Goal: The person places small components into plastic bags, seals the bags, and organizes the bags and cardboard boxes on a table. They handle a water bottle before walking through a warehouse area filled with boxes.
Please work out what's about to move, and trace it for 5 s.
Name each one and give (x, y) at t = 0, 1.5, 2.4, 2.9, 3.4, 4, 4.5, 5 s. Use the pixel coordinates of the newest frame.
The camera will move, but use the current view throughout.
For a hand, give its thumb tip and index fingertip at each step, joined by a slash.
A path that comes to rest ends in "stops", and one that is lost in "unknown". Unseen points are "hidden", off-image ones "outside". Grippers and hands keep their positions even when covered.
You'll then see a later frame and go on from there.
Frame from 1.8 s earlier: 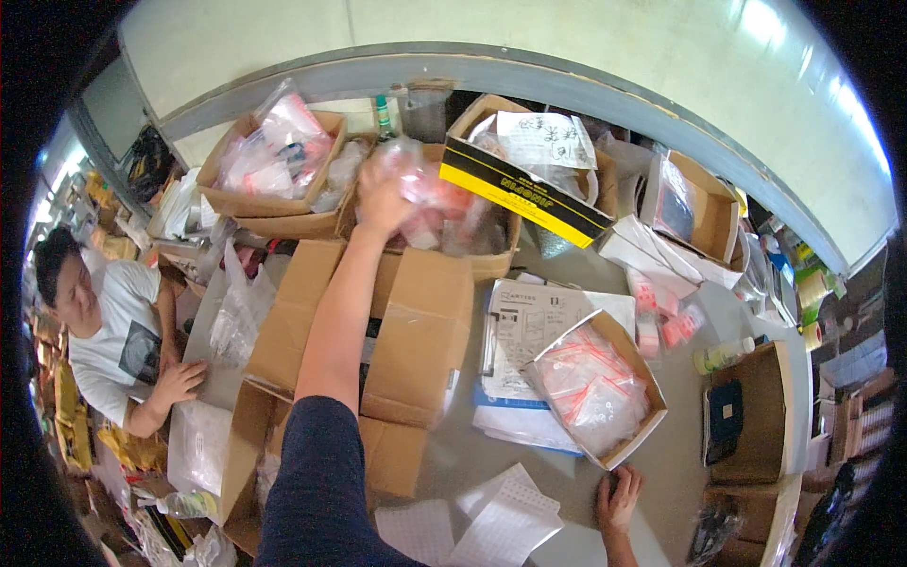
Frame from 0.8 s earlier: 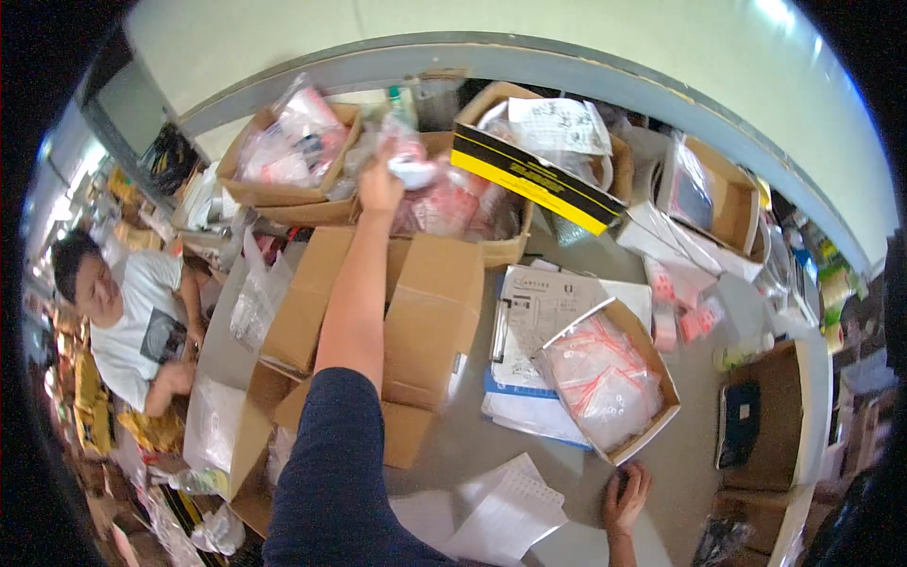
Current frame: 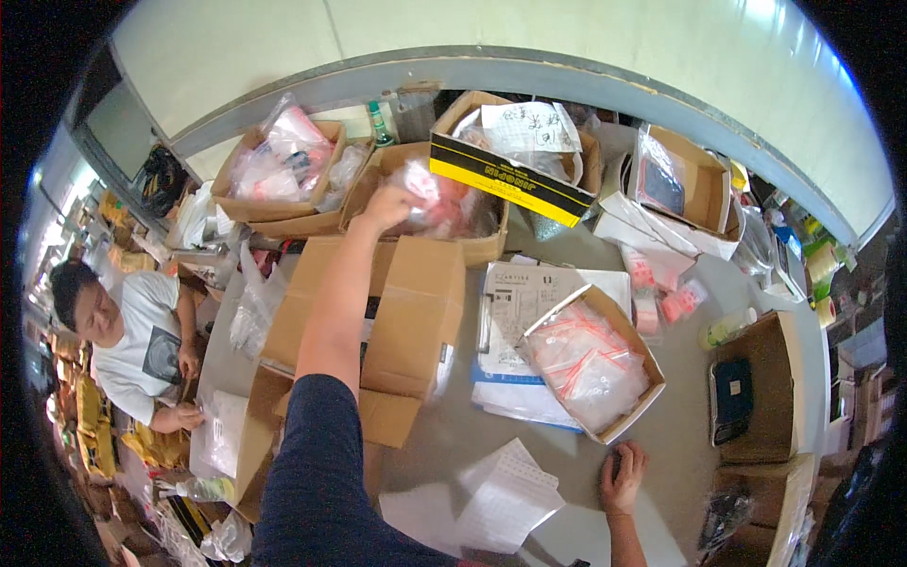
clear plastic drink bottle with green label: (727, 329) (717, 326) (775, 440) outside hidden hidden hidden hidden
white bottle cap: (750, 315) hidden hidden outside outside hidden hidden outside
clear plastic bag of red and white packets: (422, 190) (472, 232) (472, 232) hidden hidden hidden hidden hidden
left hand: (416, 208)/(425, 202) outside outside outside outside unknown
right hand: (612, 461)/(619, 449) (729, 289)/(740, 285) (826, 400)/(823, 392) outside unknown

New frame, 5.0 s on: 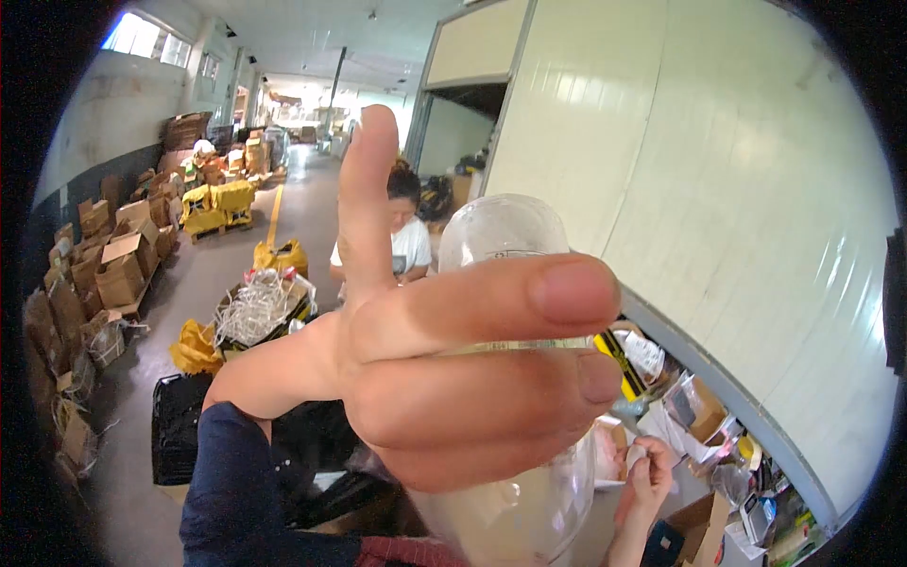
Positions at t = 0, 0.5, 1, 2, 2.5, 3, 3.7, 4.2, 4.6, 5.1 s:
clear plastic drink bottle with green label: (507, 390) (538, 321) (554, 318) (510, 372) (506, 409) (525, 430) (506, 475) (517, 479) (521, 487) (554, 490)
white bottle cap: (636, 456) (634, 456) (635, 457) (597, 451) (594, 458) (603, 445) (561, 462) (576, 459) (574, 472) (581, 480)
left hand: (553, 342)/(558, 408) (596, 291)/(593, 421) (670, 309)/(637, 382) (532, 312)/(539, 314) (525, 366)/(540, 339) (510, 475)/(526, 427) (520, 498)/(516, 491) (538, 474)/(530, 500) (546, 496)/(531, 496) (557, 514)/(539, 490)
right hand: (643, 458)/(642, 442) (635, 455)/(633, 444) (630, 455)/(627, 450) (595, 454)/(598, 442) (592, 463)/(594, 452) (589, 462)/(602, 439) (549, 472)/(562, 471) (581, 474)/(582, 458) (577, 478)/(576, 478) (582, 488)/(585, 489)

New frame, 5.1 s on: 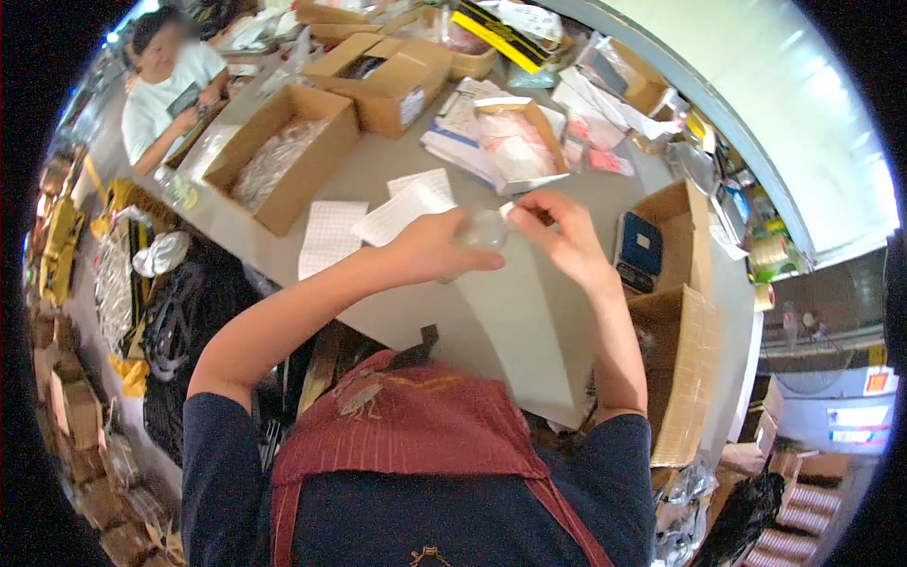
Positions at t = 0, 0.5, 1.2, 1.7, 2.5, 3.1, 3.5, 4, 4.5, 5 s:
clear plastic drink bottle with green label: (475, 238) (608, 185) (632, 168) hidden hidden hidden hidden hidden hidden hidden
white bottle cap: (507, 213) (629, 164) (649, 158) hidden hidden hidden hidden hidden hidden hidden
small cardboard box of red-striped zip bags: (519, 143) (519, 143) (517, 132) (462, 162) hidden hidden hidden hidden hidden hidden
left hand: (499, 265)/(461, 233) (427, 275)/(411, 246) (377, 358)/(368, 334) (325, 511)/(328, 512) (347, 546)/(361, 544) (245, 561)/outside (176, 509)/(186, 516) (127, 434)/(131, 437) (88, 368)/(92, 371) (89, 266)/(89, 273)
right hand: (516, 216)/(522, 213) (615, 171)/(634, 177) (541, 176)/(542, 167) (279, 446)/(278, 444) (227, 445)/(227, 440) (251, 444)/(245, 440) (185, 434)/(186, 428) (142, 400)/(147, 400) (102, 282)/(106, 281) (107, 258)/(110, 260)

